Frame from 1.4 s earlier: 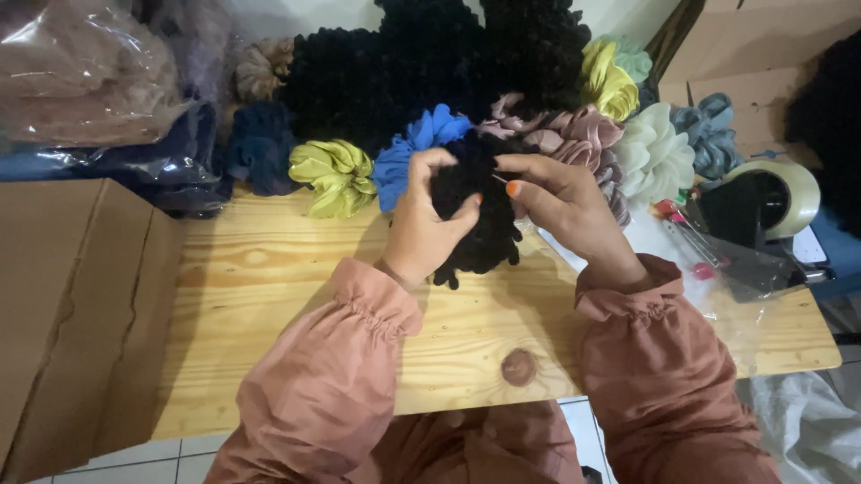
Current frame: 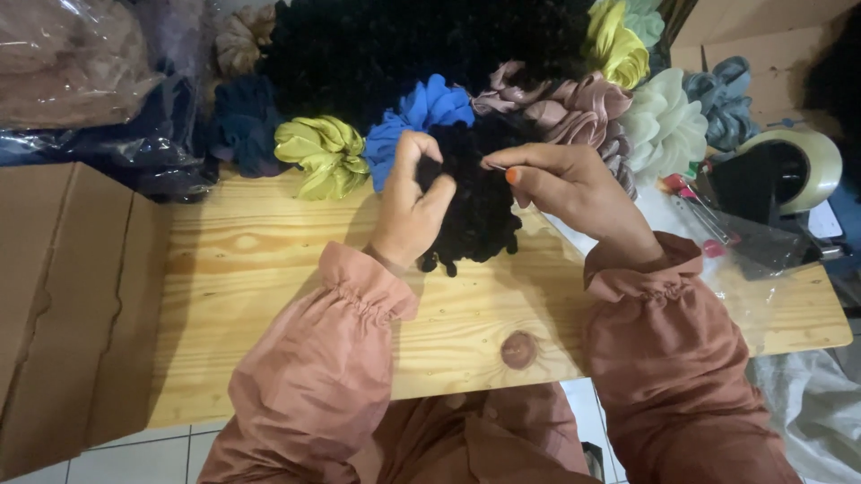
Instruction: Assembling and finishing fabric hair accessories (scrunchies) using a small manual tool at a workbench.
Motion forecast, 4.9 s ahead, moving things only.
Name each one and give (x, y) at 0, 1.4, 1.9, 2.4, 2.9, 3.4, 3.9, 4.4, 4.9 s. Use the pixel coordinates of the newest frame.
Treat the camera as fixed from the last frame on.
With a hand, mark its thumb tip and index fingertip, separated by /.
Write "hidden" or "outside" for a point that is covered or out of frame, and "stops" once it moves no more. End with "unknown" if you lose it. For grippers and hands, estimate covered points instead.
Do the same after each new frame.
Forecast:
black ruffled scrunchie: (471, 196) (485, 184) (449, 157) (440, 156) (444, 159) (441, 157) (448, 158) (453, 165) (456, 168)
small metal hand tool: (500, 168) (516, 160) (494, 172) (499, 155) (489, 167) (499, 164) stops
left hand: (441, 173)/(435, 154) (468, 168)/(457, 153) (473, 198)/(451, 145) (474, 188)/(475, 151) (473, 198)/(474, 141) (470, 189)/(466, 134) (455, 175)/(453, 172) (467, 186)/(441, 184) (446, 190)/(437, 179)

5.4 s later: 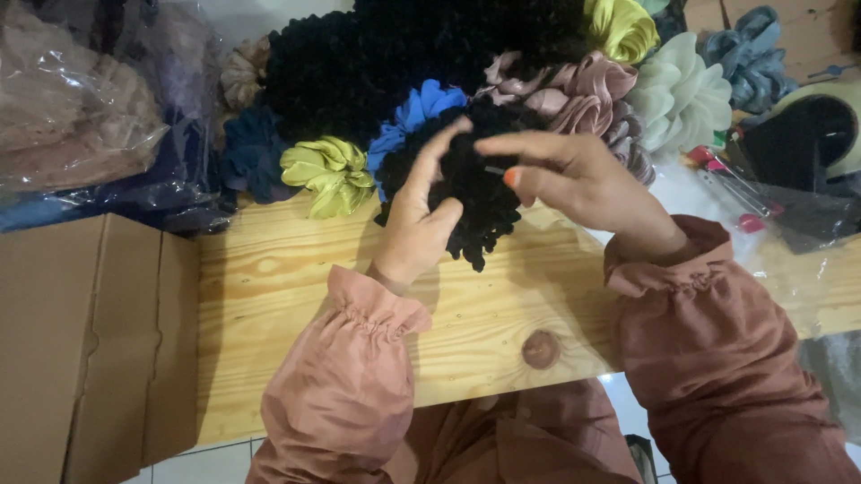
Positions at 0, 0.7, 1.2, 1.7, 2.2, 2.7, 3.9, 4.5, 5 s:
small metal hand tool: (496, 171) (501, 160) (504, 163) (495, 179) (497, 178) (497, 179) (494, 181) (526, 162) (503, 172)
left hand: (452, 201)/(460, 121) (473, 186)/(458, 192) (469, 199)/(456, 193) (438, 194)/(436, 163) (460, 187)/(433, 161) (443, 190)/(422, 157) (443, 189)/(427, 167) (455, 201)/(469, 182) (483, 198)/(462, 196)
right hand: (513, 175)/(481, 144) (518, 163)/(486, 155) (516, 168)/(491, 158) (510, 191)/(485, 174) (512, 182)/(480, 174) (511, 185)/(487, 176) (509, 187)/(483, 179) (542, 156)/(506, 161) (517, 174)/(487, 170)

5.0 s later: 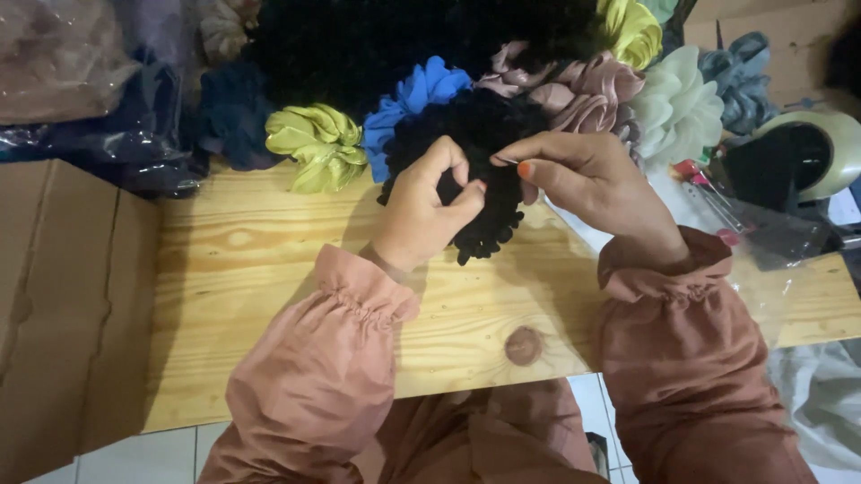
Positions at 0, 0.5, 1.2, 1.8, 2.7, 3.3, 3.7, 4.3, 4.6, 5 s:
small metal hand tool: (510, 160) (512, 156) (510, 160) (509, 158) (506, 164) (511, 165) (533, 152) (512, 171) (502, 170) (502, 173)
left hand: (482, 186)/(461, 181) (482, 193)/(462, 170) (479, 169)/(473, 176) (475, 180)/(460, 172) (457, 179)/(483, 141) (450, 181)/(474, 141) (446, 177)/(464, 172) (468, 174)/(448, 162) (465, 178)/(450, 164) (450, 168)/(440, 152)
right hand: (524, 164)/(494, 156) (526, 160)/(501, 153) (522, 164)/(495, 151) (522, 161)/(500, 155) (518, 166)/(496, 160) (522, 165)/(499, 156) (546, 157)/(516, 141) (528, 175)/(501, 158) (513, 171)/(490, 163) (517, 170)/(496, 167)

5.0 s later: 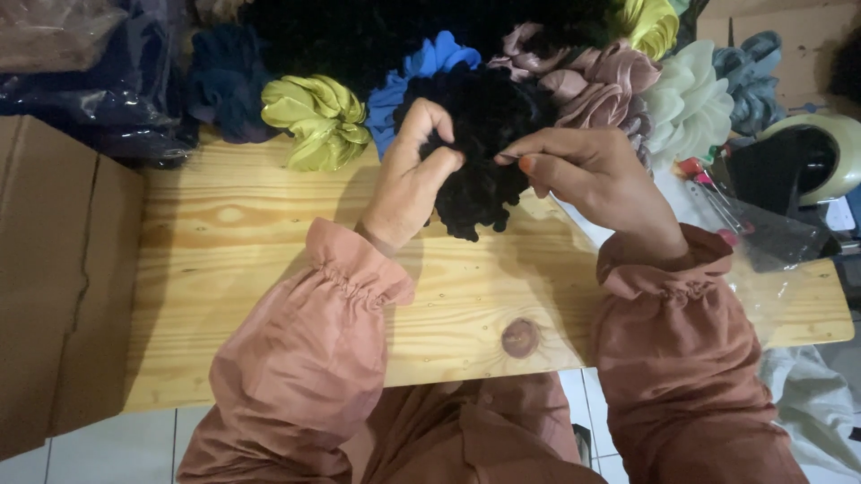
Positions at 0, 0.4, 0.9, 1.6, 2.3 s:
small metal hand tool: (513, 159) (515, 168) (502, 170) (507, 162) (532, 157)
left hand: (458, 152)/(448, 134) (426, 140)/(429, 115) (458, 138)/(449, 110) (438, 140)/(436, 111) (448, 141)/(444, 127)
right hand: (529, 157)/(506, 152) (527, 167)/(502, 166) (517, 177)/(493, 149) (521, 168)/(496, 152) (543, 162)/(513, 146)

